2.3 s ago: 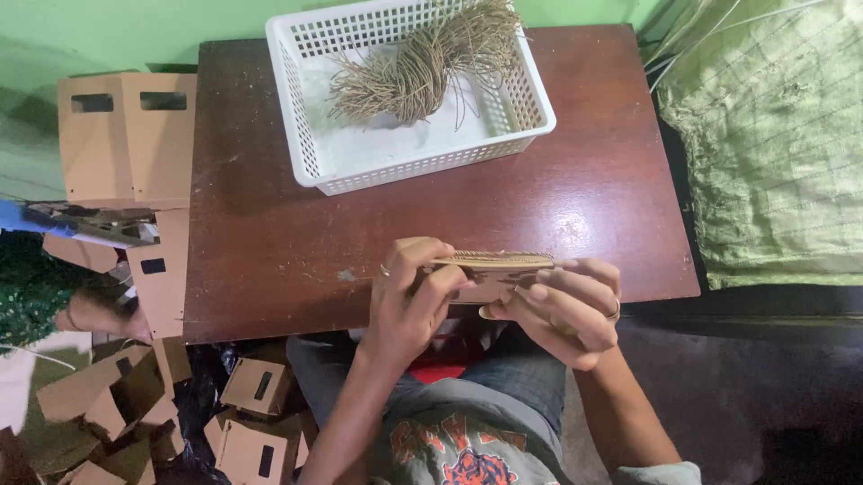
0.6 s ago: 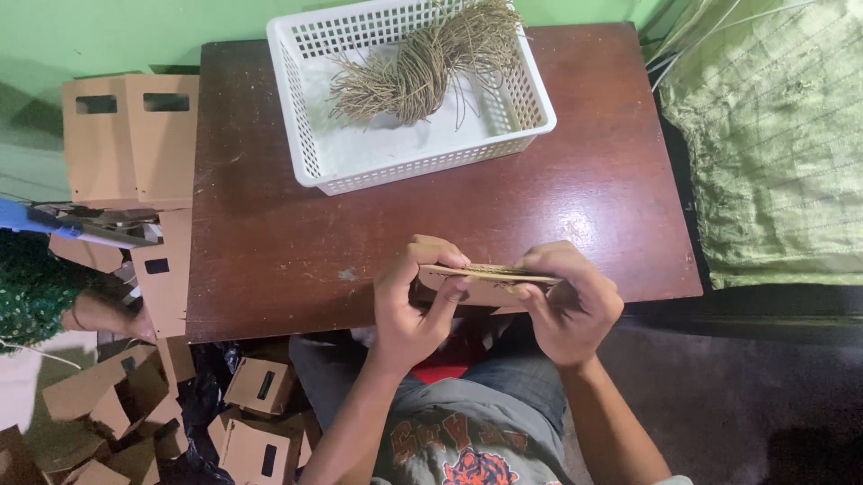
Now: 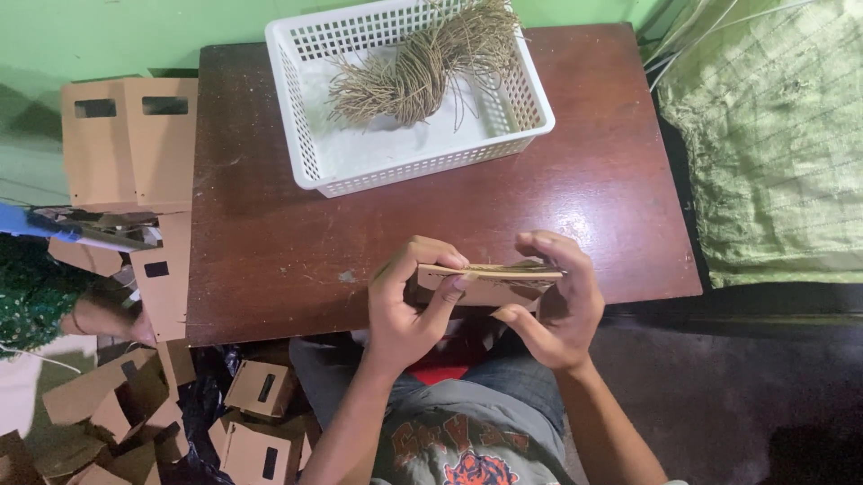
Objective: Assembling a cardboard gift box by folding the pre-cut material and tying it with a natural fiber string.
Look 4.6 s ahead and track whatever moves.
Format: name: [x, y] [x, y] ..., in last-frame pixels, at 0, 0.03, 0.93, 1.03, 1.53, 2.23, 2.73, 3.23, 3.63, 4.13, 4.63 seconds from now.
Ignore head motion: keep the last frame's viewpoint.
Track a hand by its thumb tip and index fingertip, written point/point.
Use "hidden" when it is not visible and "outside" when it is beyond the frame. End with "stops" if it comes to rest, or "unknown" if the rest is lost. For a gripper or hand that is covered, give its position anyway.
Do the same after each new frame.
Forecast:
flat folded cardboard gift box: [489, 286] [490, 286] [489, 286] [490, 283] [500, 282] [506, 291] [512, 292] [510, 294] [514, 293] [510, 287] [503, 288]
single natural fiber string: [496, 265] [497, 265] [509, 266] [508, 264] [511, 274] [521, 276] [537, 286] [531, 288] [535, 290] [542, 278] [532, 281]
left hand: [469, 268]/[458, 268] [467, 268]/[458, 268] [472, 276]/[460, 277] [470, 275]/[459, 275] [492, 305]/[481, 307] [505, 310]/[497, 288] [514, 311]/[505, 298] [512, 312]/[511, 297] [511, 306]/[516, 296] [504, 300]/[508, 284] [500, 293]/[502, 281]
right hand: [496, 309]/[532, 242] [505, 310]/[538, 244] [510, 282]/[522, 288] [512, 295]/[534, 298] [515, 290]/[529, 288] [540, 302]/[535, 302] [593, 278]/[567, 254] [573, 277]/[536, 280] [573, 267]/[531, 274] [516, 307]/[535, 288] [528, 296]/[529, 296]

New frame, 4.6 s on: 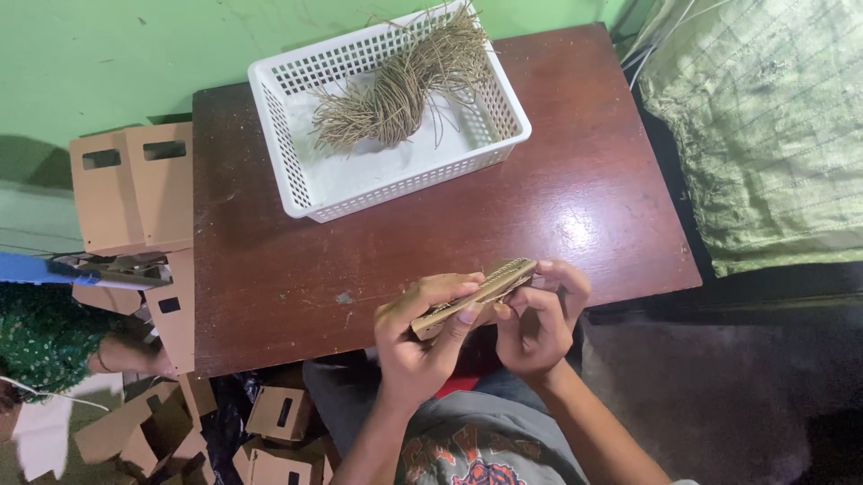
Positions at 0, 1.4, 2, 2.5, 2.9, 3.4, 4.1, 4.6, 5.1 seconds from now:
single natural fiber string: [507, 288] [514, 290] [516, 285] [515, 288] [501, 290] [494, 290] [490, 282] [491, 298] [490, 301]
left hand: [473, 304]/[474, 292] [478, 311]/[477, 300] [480, 309]/[475, 301] [502, 317]/[485, 299] [475, 296]/[479, 301] [490, 315]/[466, 289] [463, 316]/[477, 315] [462, 319]/[483, 319] [470, 325]/[482, 321]
right hand: [508, 304]/[511, 303] [522, 281]/[530, 278] [549, 280]/[544, 289] [532, 282]/[540, 285] [525, 285]/[527, 285] [528, 289]/[524, 288] [518, 309]/[520, 307] [510, 315]/[511, 313] [508, 321]/[508, 314]

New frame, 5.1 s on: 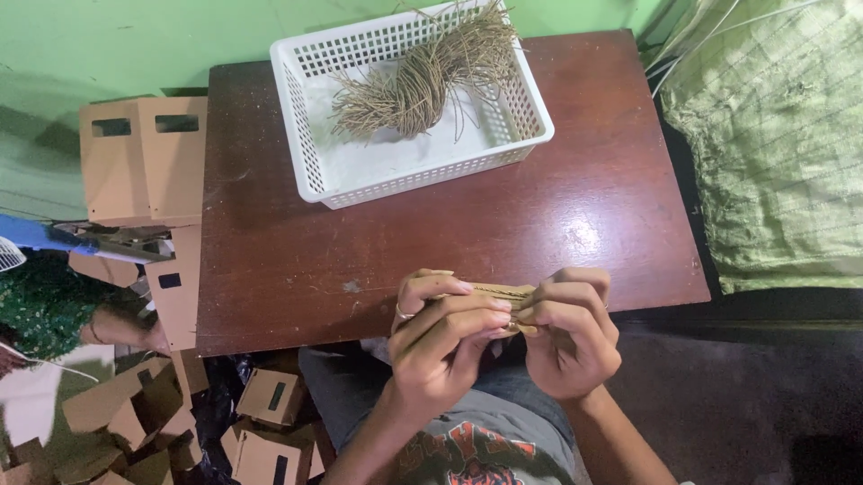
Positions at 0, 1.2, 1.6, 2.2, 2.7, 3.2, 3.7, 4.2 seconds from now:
flat folded cardboard gift box: [492, 298] [484, 327] [484, 327] [482, 327] [482, 328] [493, 347] [486, 346] [493, 344]
single natural fiber string: [512, 302] [496, 281] [495, 278] [496, 282] [496, 282] [503, 282] [503, 316] [505, 311]
left hand: [493, 325]/[504, 321] [482, 327]/[489, 341] [495, 339]/[490, 340] [497, 339]/[486, 336] [490, 338]/[491, 335] [504, 344]/[502, 340] [503, 336]/[501, 326] [507, 324]/[503, 321]
right hand: [529, 323]/[528, 316] [519, 331]/[517, 333] [519, 334]/[514, 336] [512, 330]/[514, 341] [516, 329]/[516, 337] [524, 324]/[527, 338] [515, 327]/[503, 327] [539, 349]/[538, 324]

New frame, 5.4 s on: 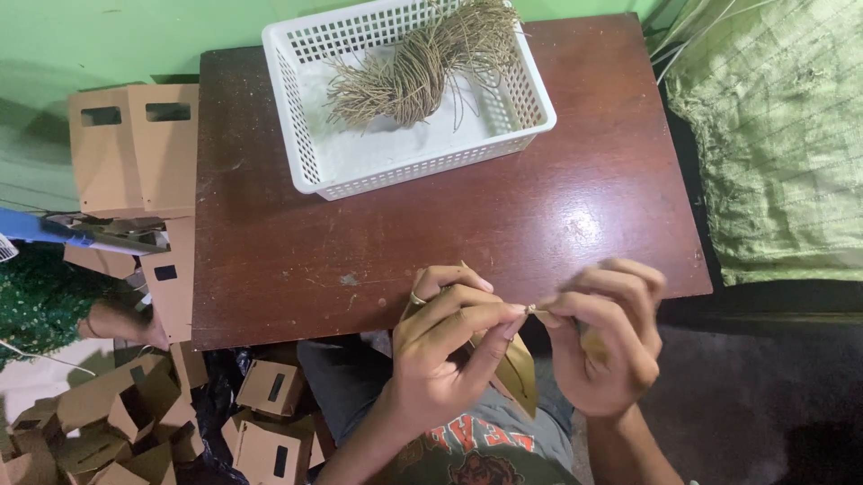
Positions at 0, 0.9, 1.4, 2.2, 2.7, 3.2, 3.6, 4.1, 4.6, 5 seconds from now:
single natural fiber string: [530, 310] [534, 317] [531, 330] [527, 303] [534, 297] [533, 300] [531, 304] [534, 300] stops
left hand: [512, 318]/[516, 313] [523, 342]/[529, 324] [505, 325]/[518, 321] [490, 318]/[522, 317] [501, 326]/[529, 315] [498, 328]/[522, 321] [502, 328]/[524, 323] [502, 324]/[521, 326] [497, 326]/[511, 336] [487, 334]/[509, 337]
right hand: [548, 301]/[550, 301] [547, 314]/[541, 324] [543, 333]/[535, 333] [541, 319]/[540, 320] [528, 320]/[544, 325] [528, 324]/[548, 329] [526, 327]/[545, 329] [531, 336]/[536, 334] [558, 348]/[530, 343] [544, 343]/[531, 344]

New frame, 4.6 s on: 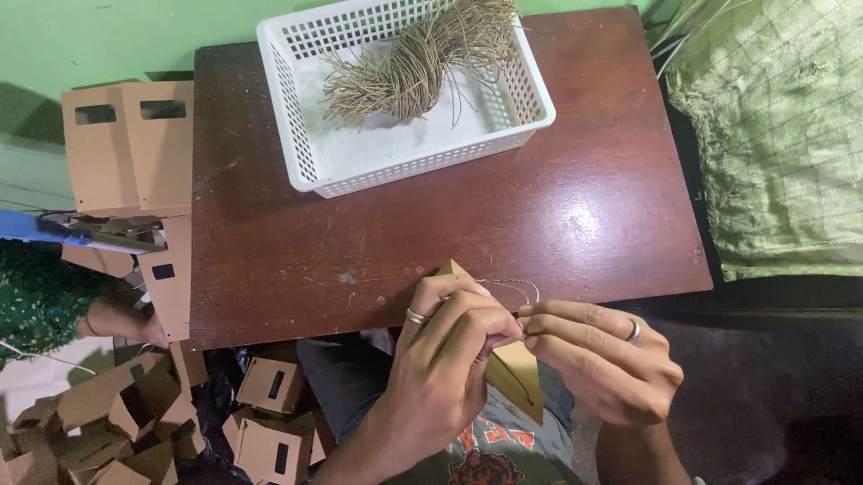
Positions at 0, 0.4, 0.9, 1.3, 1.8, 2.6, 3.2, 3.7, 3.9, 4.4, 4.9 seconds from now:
flat folded cardboard gift box: [502, 356] [500, 355] [501, 346] [501, 347] [500, 348] [499, 345] [499, 346] [501, 345] [498, 343] stops
single natural fiber string: [534, 296] [529, 293] [522, 290] [518, 292] [517, 295] [510, 285] [509, 290] [507, 291] [506, 291] [496, 285] [503, 284]
left hand: [495, 326]/[509, 336] [485, 334]/[508, 337] [487, 316]/[499, 323] [472, 318]/[495, 325] [476, 315]/[497, 325] [480, 304]/[489, 316] [483, 310]/[490, 313] [490, 306]/[495, 294] [484, 302]/[494, 296] [478, 295]/[485, 290] [477, 295]/[489, 292]
right hand: [557, 348]/[529, 343] [544, 343]/[530, 344] [526, 321]/[528, 313] [536, 314]/[522, 309] [538, 326]/[526, 325] [522, 305]/[514, 301] [534, 304]/[515, 295] [538, 305]/[515, 294] [543, 302]/[516, 298] [514, 291]/[500, 284] [524, 295]/[508, 289]

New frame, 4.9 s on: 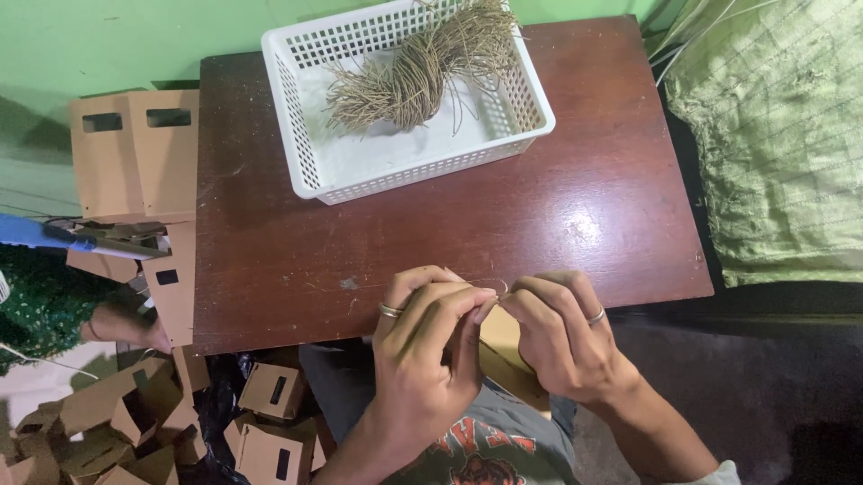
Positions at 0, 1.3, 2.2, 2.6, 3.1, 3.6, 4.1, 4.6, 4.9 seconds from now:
flat folded cardboard gift box: [496, 342] [491, 344] [486, 350] [474, 343] [468, 355] [476, 364] [473, 357] [479, 350] [481, 374]
single natural fiber string: [503, 290] [503, 283] [489, 305] [485, 318] [508, 323] [486, 332] [489, 337] [549, 280] [606, 231]
left hand: [477, 300]/[489, 297] [473, 304]/[483, 308] [469, 305]/[473, 316] [518, 379]/[476, 304] [479, 321]/[479, 324] [472, 320]/[484, 323] [476, 328]/[480, 336] [489, 380]/[489, 327] [486, 422]/[487, 369]
right hand: [524, 300]/[508, 294] [506, 301]/[506, 298] [494, 305]/[503, 291] [494, 323]/[494, 316] [523, 293]/[535, 302] [488, 329]/[483, 312] [514, 331]/[501, 327] [586, 262]/[577, 273] [649, 213]/[649, 220]

